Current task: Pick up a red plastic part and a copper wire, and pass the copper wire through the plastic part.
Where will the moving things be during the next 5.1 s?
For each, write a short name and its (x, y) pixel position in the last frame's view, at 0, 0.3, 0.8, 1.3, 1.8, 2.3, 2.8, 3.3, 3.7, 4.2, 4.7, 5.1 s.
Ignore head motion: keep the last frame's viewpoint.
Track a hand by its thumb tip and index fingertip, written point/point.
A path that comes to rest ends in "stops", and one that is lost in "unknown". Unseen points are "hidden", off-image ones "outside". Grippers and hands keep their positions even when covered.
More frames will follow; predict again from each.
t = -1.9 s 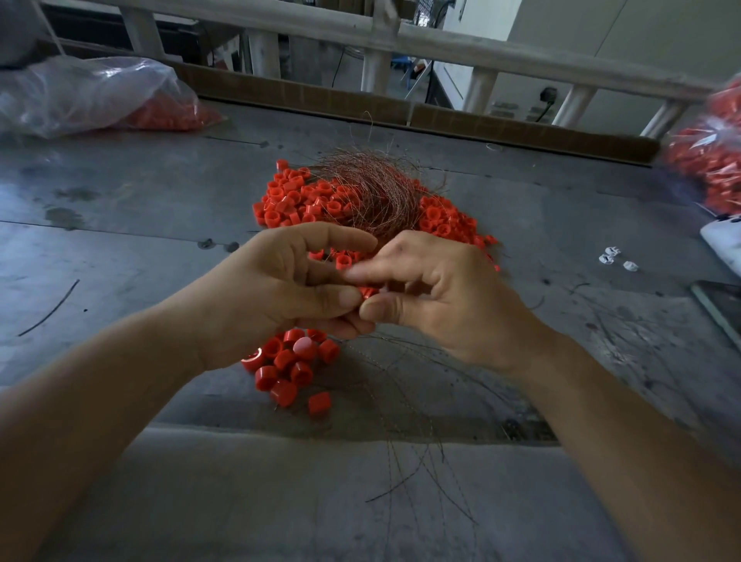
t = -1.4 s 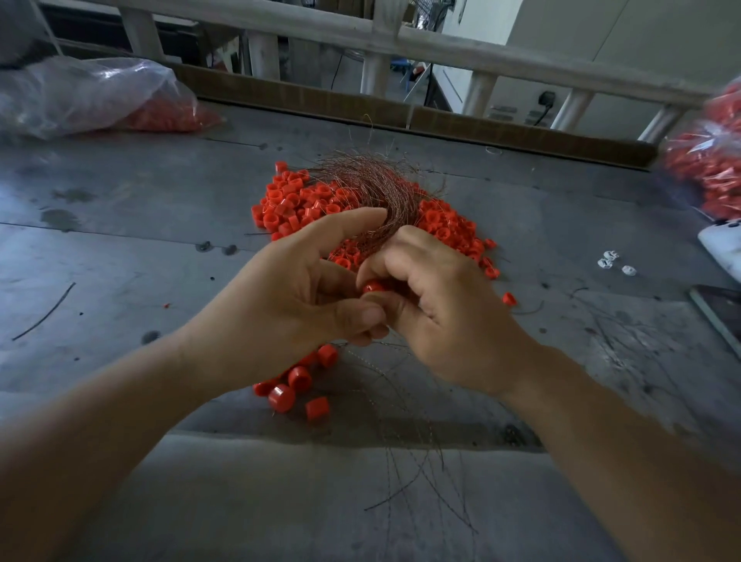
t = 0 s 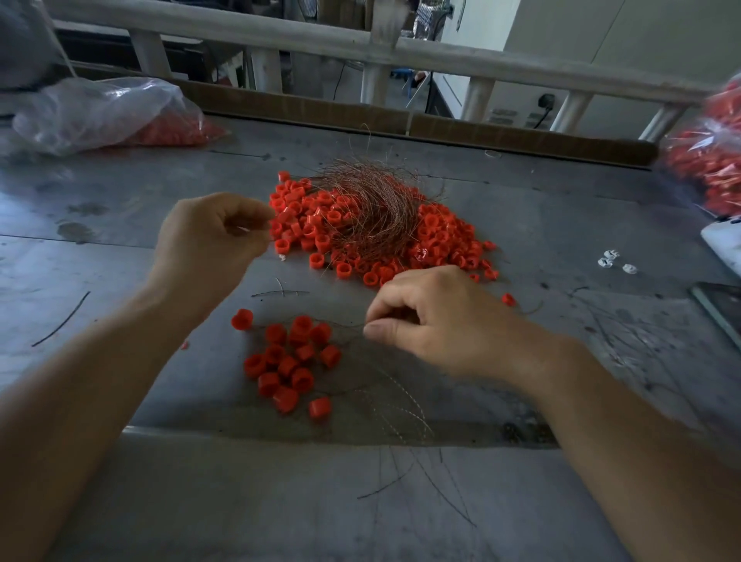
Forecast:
red plastic cap: (282, 246) (283, 246) (292, 280) (294, 279) (306, 277) (321, 274) (337, 271) (365, 305) (352, 275) (352, 264) (350, 263) (354, 257)
thin copper wire: hidden hidden hidden hidden (407, 288) (396, 301) (394, 298) (393, 298) (394, 248) (388, 247) (384, 250) (379, 253)
left hand: (263, 233)/(279, 217) (279, 249)/(286, 218) (291, 258)/(288, 255) (292, 240)/(303, 228) (323, 258)/(328, 246) (326, 262)/(330, 252) (347, 281)/(370, 248) (389, 325)/(401, 304) (373, 303)/(386, 256) (356, 295)/(371, 252) (358, 294)/(370, 251) (356, 286)/(369, 241)
right hand: (353, 325)/(358, 323) (403, 241)/(404, 249) (440, 210)/(446, 222) (402, 276)/(390, 261) (414, 258)/(414, 273) (399, 281)/(392, 269) (402, 271)/(381, 270) (385, 275)/(352, 241) (404, 242)/(391, 241) (391, 240)/(395, 246) (387, 246)/(389, 252) (384, 245)/(385, 255)

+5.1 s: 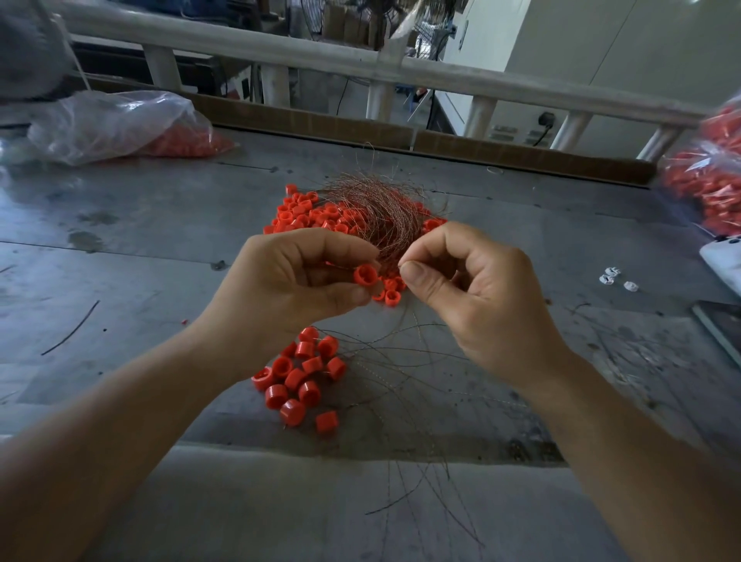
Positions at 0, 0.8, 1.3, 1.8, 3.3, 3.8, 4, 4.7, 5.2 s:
red plastic cap: (366, 275) (377, 265) (376, 266) (372, 270) (381, 288) (377, 286) (376, 284) (367, 280) (366, 284)
thin copper wire: (391, 271) (398, 275) (397, 276) (393, 278) (417, 313) (409, 321) (407, 318) (404, 316) (397, 325)
small red plastic insert: hidden hidden hidden hidden (455, 273) (412, 268) (410, 261) (402, 264) (376, 284)
left hand: (369, 304)/(381, 260) (362, 282)/(387, 243) (358, 283)/(387, 243) (355, 292)/(388, 257) (369, 308)/(397, 282) (366, 304)/(394, 280) (364, 302)/(393, 279) (354, 297)/(386, 270) (360, 299)/(377, 274)
right hand: (396, 264)/(397, 274) (395, 273)/(399, 285) (397, 271)/(402, 287) (393, 278)/(394, 288) (444, 271)/(439, 260) (402, 276)/(404, 263) (406, 273)/(404, 262) (397, 270)/(382, 254) (374, 291)/(361, 268)

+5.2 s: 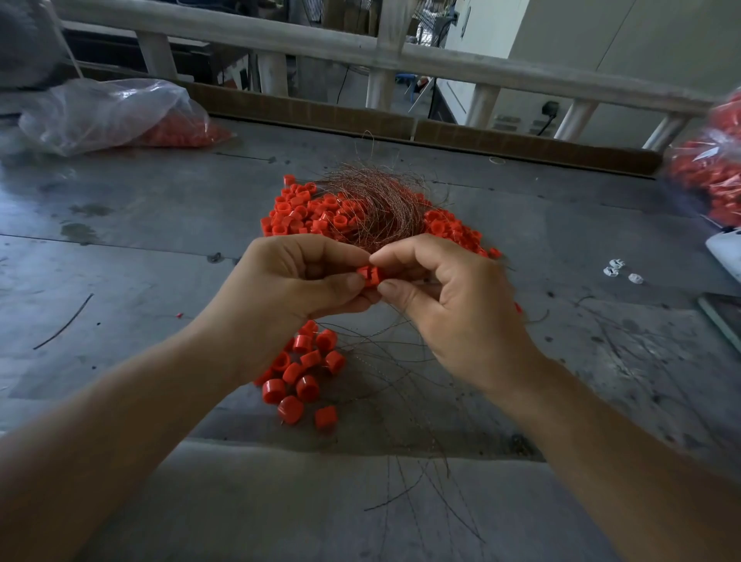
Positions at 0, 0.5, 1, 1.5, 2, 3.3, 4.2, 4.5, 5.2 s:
red plastic cap: (365, 276) (368, 279) (370, 286) (372, 286) (378, 295) (341, 267) (313, 328) stops
thin copper wire: (397, 319) (398, 324) (396, 329) (400, 328) (402, 340) (374, 270) (372, 336) (372, 332) hidden
small red plastic insert: (375, 276) (375, 279) (374, 286) (377, 284) (381, 294) hidden hidden hidden hidden
left hand: (359, 291)/(376, 266) (365, 294)/(380, 267) (366, 301)/(391, 280) (363, 299)/(391, 282) (382, 288)/(403, 252) (335, 263)/(372, 201) (320, 308)/(336, 279) (324, 284)/(326, 268) (295, 264)/(300, 257)
right hand: (373, 283)/(360, 260) (372, 282)/(369, 252) (372, 289)/(368, 262) (369, 288)/(370, 263) (359, 300)/(356, 289) (372, 278)/(375, 265) (386, 319)/(404, 333) (390, 316)/(412, 322) (436, 231)/(447, 257)

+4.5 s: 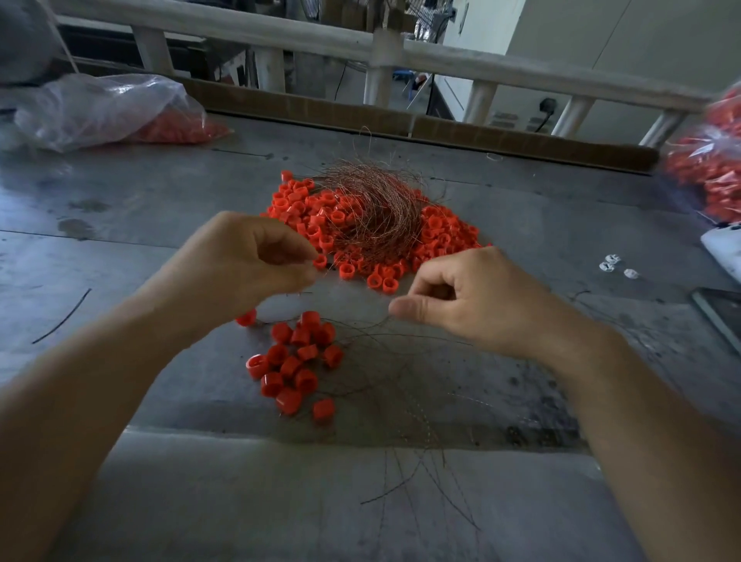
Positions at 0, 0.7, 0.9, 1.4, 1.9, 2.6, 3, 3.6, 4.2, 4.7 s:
red plastic cap: hidden (295, 255) (308, 253) (322, 262) (339, 257) (350, 263) (362, 284) (360, 288) (359, 253) (362, 254)
thin copper wire: hidden hidden hidden (392, 308) (403, 286) (394, 302) (382, 271) (385, 287) (393, 250) (385, 250)
left hand: (320, 278)/(322, 261) (291, 258)/(297, 251) (315, 271)/(315, 249) (335, 279)/(334, 258) (358, 275)/(362, 242) (362, 287)/(370, 251) (368, 309)/(393, 271) (367, 316)/(392, 284) (356, 283)/(378, 245) (370, 290)/(383, 249)
right hand: (386, 308)/(408, 315) (433, 224)/(443, 250) (423, 242)/(427, 250) (379, 288)/(388, 229) (413, 232)/(419, 220) (381, 265)/(392, 263) (391, 256)/(384, 250) (389, 281)/(395, 282) (405, 244)/(403, 243) (394, 245)/(391, 251)

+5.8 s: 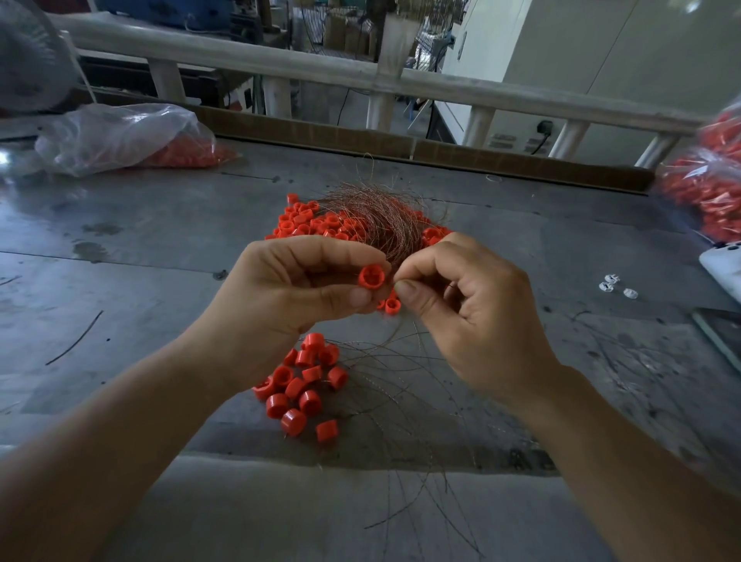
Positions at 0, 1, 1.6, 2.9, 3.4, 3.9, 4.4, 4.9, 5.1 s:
red plastic cap: (372, 276) (378, 274) (370, 277) (373, 294) (373, 290) (365, 284) (368, 287) (368, 289) (367, 294)
thin copper wire: (390, 283) (396, 280) (391, 282) (410, 312) (411, 312) (404, 315) (402, 316) (390, 331) (389, 336)
small red plastic insert: hidden hidden hidden (451, 291) (467, 274) (423, 268) (412, 270) (380, 289) (380, 293)
left hand: (370, 307)/(389, 266) (358, 295)/(393, 259) (356, 302)/(387, 271) (362, 312)/(390, 283) (361, 308)/(389, 279) (353, 307)/(381, 277) (354, 306)/(385, 279) (360, 309)/(388, 281) (362, 313)/(388, 288)
right hand: (393, 279)/(390, 284) (401, 275)/(398, 283) (393, 281)/(393, 285) (445, 280)/(449, 280) (463, 271)/(461, 262) (414, 275)/(413, 248) (397, 278)/(396, 259) (369, 305)/(373, 278) (367, 307)/(369, 277)

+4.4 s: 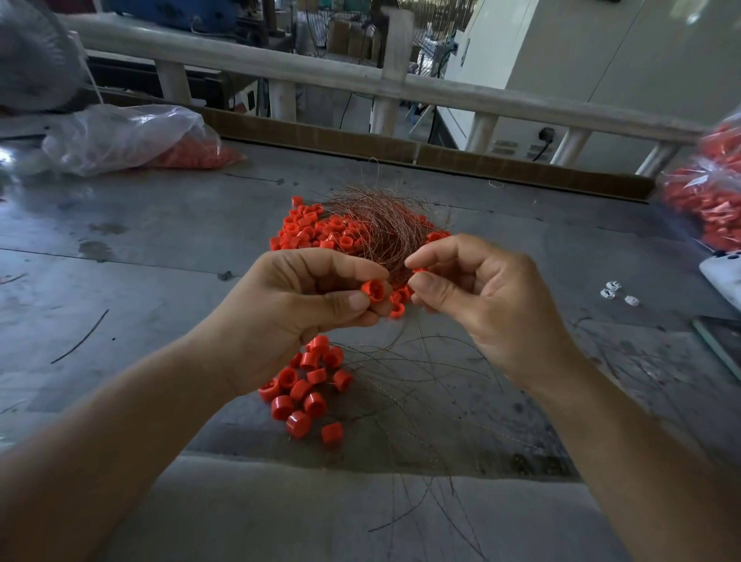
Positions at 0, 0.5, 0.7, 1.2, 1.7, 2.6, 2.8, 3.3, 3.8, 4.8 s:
red plastic cap: (374, 291) (374, 293) (373, 298) (378, 308) (379, 312) (383, 323) (386, 320) (381, 322) hidden hidden
thin copper wire: (408, 320) (396, 335) (395, 340) (397, 346) (395, 351) (405, 375) (405, 384) (399, 388) (384, 310) (382, 355)
small red plastic insert: (418, 275) (385, 293) (386, 297) (385, 306) (386, 312) (388, 322) hidden hidden hidden hidden
left hand: (360, 310)/(391, 284) (366, 312)/(394, 286) (368, 317)/(394, 293) (373, 325)/(400, 296) (375, 332)/(403, 305) (379, 331)/(397, 262) (402, 353)/(414, 246) (412, 345)/(416, 248) (355, 312)/(388, 238) (353, 329)/(356, 316)
right hand: (402, 283)/(402, 264) (374, 309)/(379, 282) (372, 311)/(375, 281) (375, 320)/(376, 289) (377, 317)/(382, 298) (363, 331)/(356, 315) (368, 319)/(366, 311) (361, 322)/(365, 312) (368, 317)/(355, 287) (388, 364)/(409, 370)

